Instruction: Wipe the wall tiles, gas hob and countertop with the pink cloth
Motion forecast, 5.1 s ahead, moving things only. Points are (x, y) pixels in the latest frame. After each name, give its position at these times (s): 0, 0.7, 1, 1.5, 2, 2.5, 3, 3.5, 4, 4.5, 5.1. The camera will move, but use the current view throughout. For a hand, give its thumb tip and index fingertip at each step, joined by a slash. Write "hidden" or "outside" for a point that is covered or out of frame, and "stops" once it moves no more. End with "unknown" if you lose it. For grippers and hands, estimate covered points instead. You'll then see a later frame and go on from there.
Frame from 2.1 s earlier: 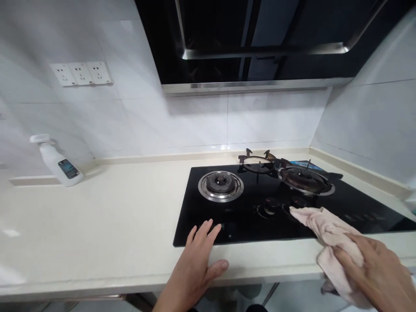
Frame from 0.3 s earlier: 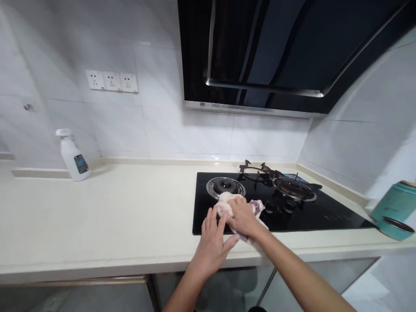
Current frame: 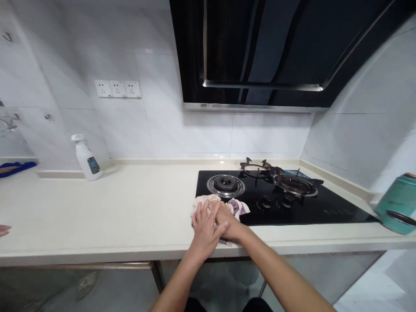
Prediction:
pink cloth: (218, 211) (233, 224) (232, 225) (205, 196) (253, 230) (219, 232) (126, 235) (200, 238) (259, 234) (202, 242) (151, 237)
left hand: (224, 222)/(218, 204) (246, 234)/(238, 211) (229, 216)/(228, 203) (206, 190)/(201, 187) (278, 243)/(268, 218) (221, 233)/(220, 224) (125, 231)/(126, 226) (217, 241)/(214, 235) (286, 254)/(278, 233) (210, 246)/(204, 235) (161, 223)/(155, 217)
right hand: (206, 223)/(202, 207) (259, 221)/(254, 213) (257, 224)/(256, 207) (257, 223)/(254, 214) (270, 216)/(263, 208) (268, 220)/(262, 211) (266, 223)/(260, 213) (267, 222)/(260, 210) (274, 215)/(264, 211) (271, 222)/(262, 214) (268, 225)/(261, 217)

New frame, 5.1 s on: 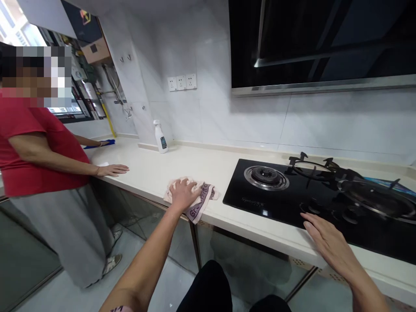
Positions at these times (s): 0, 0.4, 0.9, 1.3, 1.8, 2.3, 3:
pink cloth: (192, 198) (214, 210) (257, 227) (254, 197) (246, 205) (257, 208) (252, 209)
left hand: (199, 190)/(196, 185) (239, 232)/(226, 210) (271, 253)/(275, 233) (246, 182)/(247, 180) (235, 188)/(232, 176) (271, 215)/(262, 204) (255, 218)/(253, 204)
right hand: (307, 227)/(300, 216) (305, 229)/(300, 219) (302, 229)/(299, 219) (301, 227)/(298, 218) (299, 227)/(297, 218) (298, 230)/(298, 218) (303, 229)/(300, 220)

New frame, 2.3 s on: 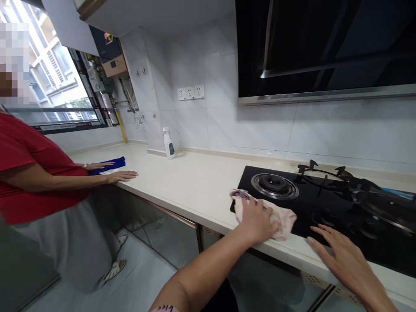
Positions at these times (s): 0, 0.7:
left hand: (280, 224)/(271, 212) (264, 227)/(261, 212)

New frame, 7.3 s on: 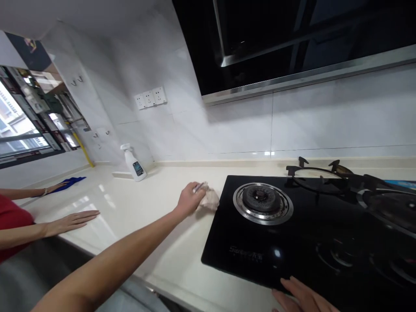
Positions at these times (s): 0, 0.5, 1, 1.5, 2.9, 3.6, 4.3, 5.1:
pink cloth: (207, 198) (243, 177) (230, 188) (246, 242) (308, 208) (266, 232) outside outside
left hand: (203, 190)/(204, 190) (253, 176)/(249, 171) (238, 190)/(235, 184) (264, 262)/(260, 245) (185, 243)/(189, 231) (187, 240)/(190, 226) stops

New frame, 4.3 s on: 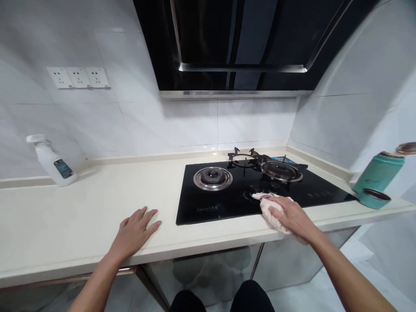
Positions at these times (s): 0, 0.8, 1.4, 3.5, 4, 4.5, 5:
pink cloth: (276, 212) (298, 198) (262, 180) hidden (271, 211) (192, 229) (242, 215)
right hand: (271, 207)/(266, 200) (294, 190)/(289, 186) (257, 178)/(253, 180) unknown

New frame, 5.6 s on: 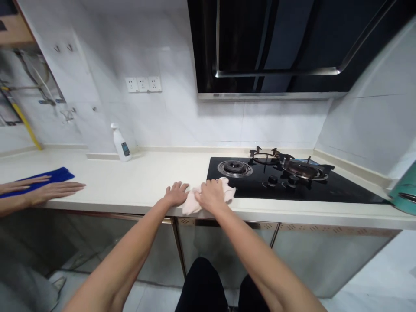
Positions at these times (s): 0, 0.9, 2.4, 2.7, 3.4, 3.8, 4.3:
pink cloth: (207, 196) (210, 204) (231, 202) (231, 202) (172, 189) (193, 192) (229, 191)
left hand: (188, 190)/(188, 185) (189, 192)/(188, 187) (247, 199)/(239, 186) (235, 197)/(236, 184) (171, 178)/(166, 177) (207, 201)/(203, 178) (242, 195)/(237, 178)
right hand: (198, 190)/(205, 189) (207, 210)/(212, 201) (249, 196)/(242, 192) (247, 197)/(242, 193) (243, 197)/(239, 194) (245, 198)/(240, 195) (251, 198)/(244, 195)

